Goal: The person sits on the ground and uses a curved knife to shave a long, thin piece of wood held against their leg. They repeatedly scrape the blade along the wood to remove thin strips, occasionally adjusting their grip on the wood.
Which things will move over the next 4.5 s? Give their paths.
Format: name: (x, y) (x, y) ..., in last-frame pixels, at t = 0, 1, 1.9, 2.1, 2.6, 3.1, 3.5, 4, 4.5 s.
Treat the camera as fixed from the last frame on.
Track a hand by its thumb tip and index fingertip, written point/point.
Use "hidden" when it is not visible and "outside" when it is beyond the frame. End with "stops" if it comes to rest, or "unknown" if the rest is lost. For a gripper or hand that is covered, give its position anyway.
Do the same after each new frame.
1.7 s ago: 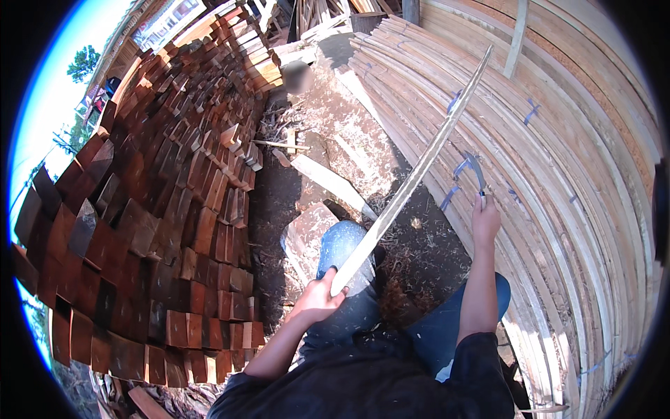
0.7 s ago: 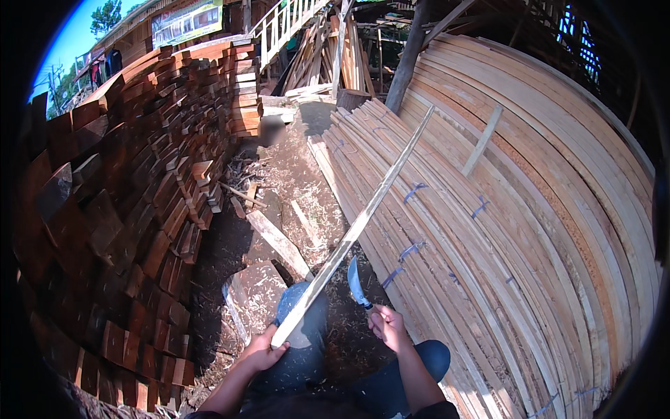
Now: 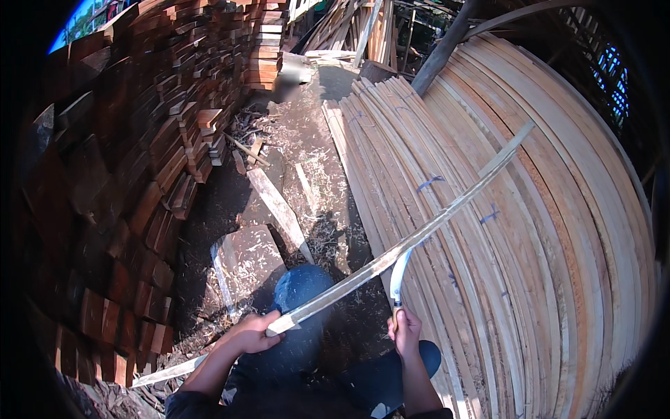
long thin wooden strip: (345, 286) (343, 297) (342, 293) (345, 292) (343, 292) (343, 295) (337, 300) stops
curved knife with wooden handle: (397, 290) (358, 316) (399, 309) (346, 320) (415, 302) (354, 313) (358, 313) (376, 300) (352, 316)
right hand: (385, 320)/(380, 308) (372, 338)/(372, 323) (392, 331)/(382, 328) (356, 342)/(358, 332) (412, 322)/(398, 317) (367, 336)/(364, 330) (366, 337)/(364, 327) (378, 330)/(374, 318) (365, 338)/(363, 328)

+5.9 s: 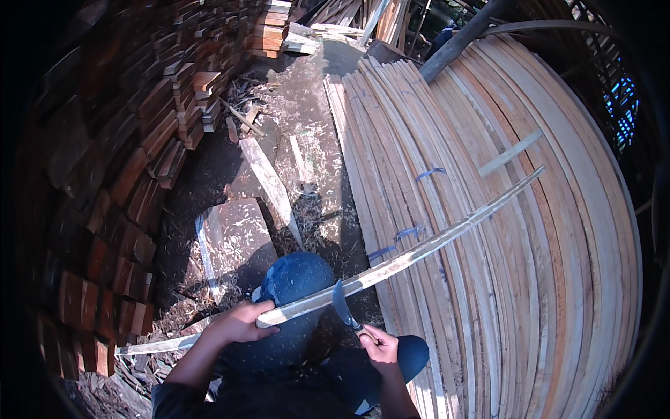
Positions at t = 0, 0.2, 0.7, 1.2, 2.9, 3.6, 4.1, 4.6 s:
curved knife with wooden handle: (347, 315) (347, 312) (340, 312) (367, 295) (361, 303) (356, 303) (378, 303) (404, 296)
right hand: (362, 335)/(363, 322) (358, 335)/(358, 321) (359, 330)/(360, 317) (361, 327)/(360, 314) (370, 329)/(370, 318) (361, 330)/(361, 320) (375, 330)/(370, 319) (382, 325)/(380, 315)

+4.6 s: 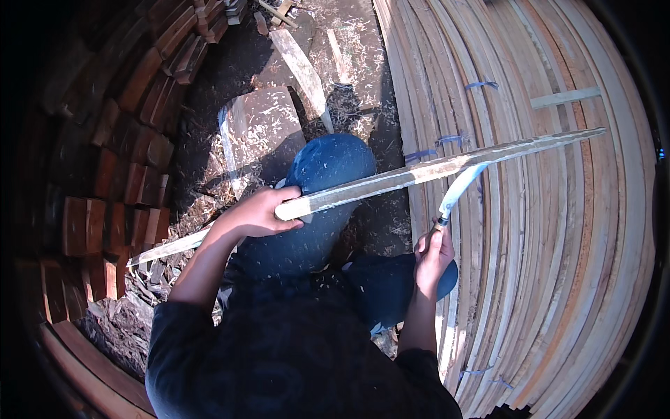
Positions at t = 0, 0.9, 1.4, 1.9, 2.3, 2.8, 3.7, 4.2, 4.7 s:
long thin wooden strip: (366, 186) (363, 188) (369, 187) (380, 181) (377, 181) (376, 180) (379, 180) (371, 182) (369, 183)
curved knife with wooden handle: (447, 205) (388, 209) (396, 207) (375, 207) (440, 199) (434, 203) (373, 203) (349, 216) (415, 201)
right hand: (419, 235)/(418, 222) (407, 238)/(410, 222) (406, 237)/(409, 220) (397, 233)/(397, 215) (412, 228)/(414, 212) (422, 233)/(422, 218) (387, 238)/(390, 224) (380, 235)/(375, 230) (403, 235)/(404, 223)

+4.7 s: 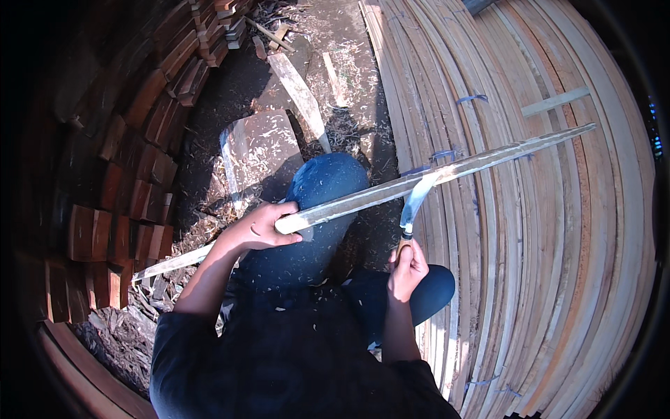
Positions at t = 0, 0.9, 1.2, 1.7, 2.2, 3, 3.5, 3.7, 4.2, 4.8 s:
long thin wooden strip: (364, 198) (362, 199) (360, 200) (347, 202) (349, 202) (353, 198) (356, 212) (372, 216) stops
curved knife with wooden handle: (408, 214) (414, 211) (399, 217) (337, 235) (333, 236) (331, 236) (357, 242) (391, 227) (425, 227) (389, 236)
left hand: (300, 241)/(295, 224) (302, 239)/(297, 224) (302, 240)/(297, 224) (297, 245)/(288, 216) (224, 278)/(209, 241) (229, 266)/(225, 247) (265, 267)/(253, 253) (276, 260)/(263, 248) (284, 258)/(268, 250) (283, 259)/(267, 250)
right hand: (399, 246)/(399, 235) (393, 245)/(395, 235) (382, 251)/(382, 240) (353, 265)/(356, 251) (349, 264)/(352, 253) (349, 265)/(349, 255) (382, 268)/(384, 253) (404, 258)/(403, 245) (403, 256)/(408, 241) (396, 268)/(399, 252)

